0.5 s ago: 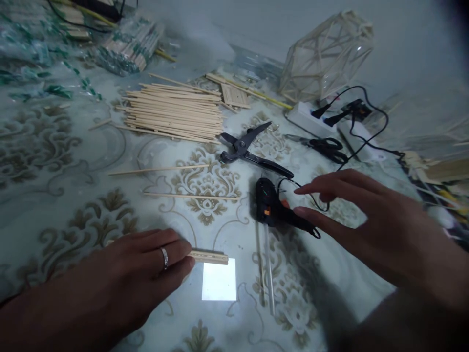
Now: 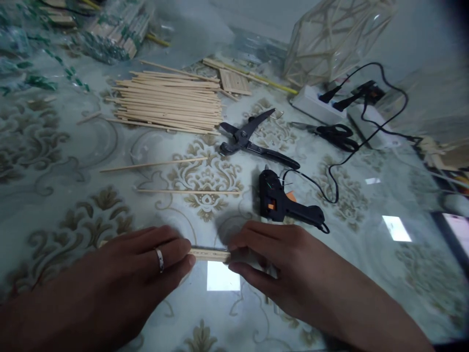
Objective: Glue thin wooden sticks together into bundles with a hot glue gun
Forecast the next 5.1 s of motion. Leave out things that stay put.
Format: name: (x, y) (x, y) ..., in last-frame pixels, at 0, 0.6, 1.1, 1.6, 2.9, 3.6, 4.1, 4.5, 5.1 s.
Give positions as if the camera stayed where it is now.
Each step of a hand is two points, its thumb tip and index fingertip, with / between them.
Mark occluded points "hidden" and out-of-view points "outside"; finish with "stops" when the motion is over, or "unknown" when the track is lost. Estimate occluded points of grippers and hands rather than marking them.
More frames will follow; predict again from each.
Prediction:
small bundle of thin wooden sticks: (193, 252) (192, 253) (193, 252) (193, 253) (206, 255) (187, 255) (187, 255) (186, 254) (181, 256)
left hand: (165, 253)/(192, 286) (171, 261)/(192, 284) (171, 257)/(186, 284) unknown
right hand: (233, 255)/(235, 263) (233, 255)/(232, 269) (236, 262)/(234, 271) (229, 252)/(220, 259) (222, 252)/(216, 271) (225, 251)/(216, 264) (222, 251)/(216, 270) (218, 249)/(208, 267) (216, 252)/(203, 265)

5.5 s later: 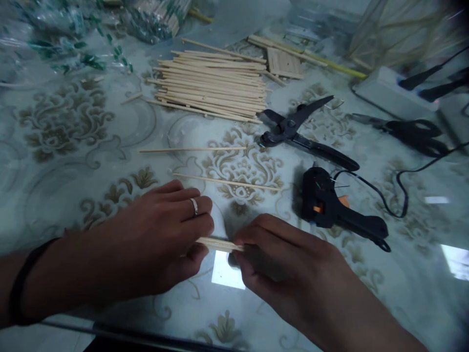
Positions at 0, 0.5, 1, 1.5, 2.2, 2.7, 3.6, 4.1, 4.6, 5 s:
small bundle of thin wooden sticks: (214, 243) (221, 245) (211, 239) (211, 238) (221, 232) (224, 231) (208, 236) (208, 235) (210, 236) (211, 235)
left hand: (202, 235)/(199, 247) (213, 233)/(202, 254) (194, 229)/(191, 243) (191, 225)/(188, 242) (186, 217)/(190, 234) (194, 222)/(211, 235) (157, 231)/(159, 242) (159, 232)/(151, 244) (157, 229)/(152, 238) (145, 214)/(140, 227)
right hand: (249, 244)/(235, 259) (244, 245)/(233, 258) (256, 242)/(246, 260) (259, 239)/(250, 256) (275, 239)/(277, 249) (277, 236)/(277, 248) (284, 232)/(276, 250) (283, 234)/(278, 252) unknown

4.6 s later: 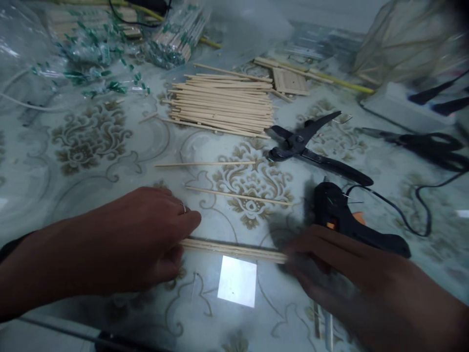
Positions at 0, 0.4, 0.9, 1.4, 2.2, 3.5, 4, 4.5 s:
small bundle of thin wooden sticks: (221, 249) (223, 248) (223, 250) (224, 249) (224, 248) (221, 244) (220, 259) (220, 274)
left hand: (169, 240)/(165, 250) (158, 225)/(154, 238) (156, 228)/(157, 244) (154, 228)/(156, 242) (155, 227)/(157, 242) (193, 228)/(213, 246) unknown

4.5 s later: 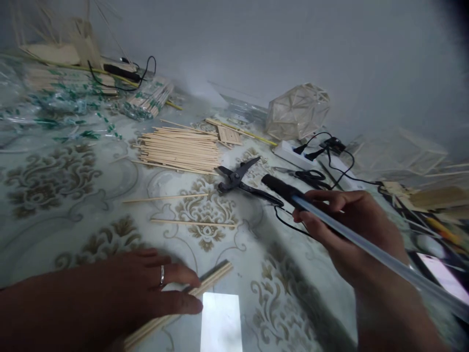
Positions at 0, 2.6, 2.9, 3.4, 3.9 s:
black hot glue gun: hidden (269, 250) (269, 253) (266, 259) (266, 264)
small bundle of thin wooden sticks: (183, 301) hidden (185, 289) stops

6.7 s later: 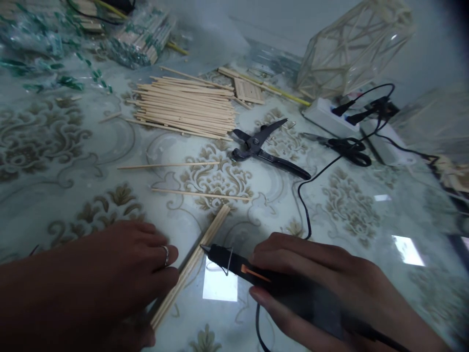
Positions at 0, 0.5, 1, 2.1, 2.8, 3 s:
black hot glue gun: (278, 285) (277, 288) (276, 293) (269, 303) (275, 280) (277, 288)
left hand: (170, 313)/(169, 294) (168, 323)/(168, 295) (166, 310)/(163, 305) (168, 315)/(164, 303) (167, 306)/(171, 287) (170, 302)/(197, 262)
right hand: (254, 281)/(252, 284) (252, 291)/(249, 288) (251, 295)/(246, 290) (236, 300)/(249, 311) (252, 284)/(253, 280) (250, 289)/(251, 287)

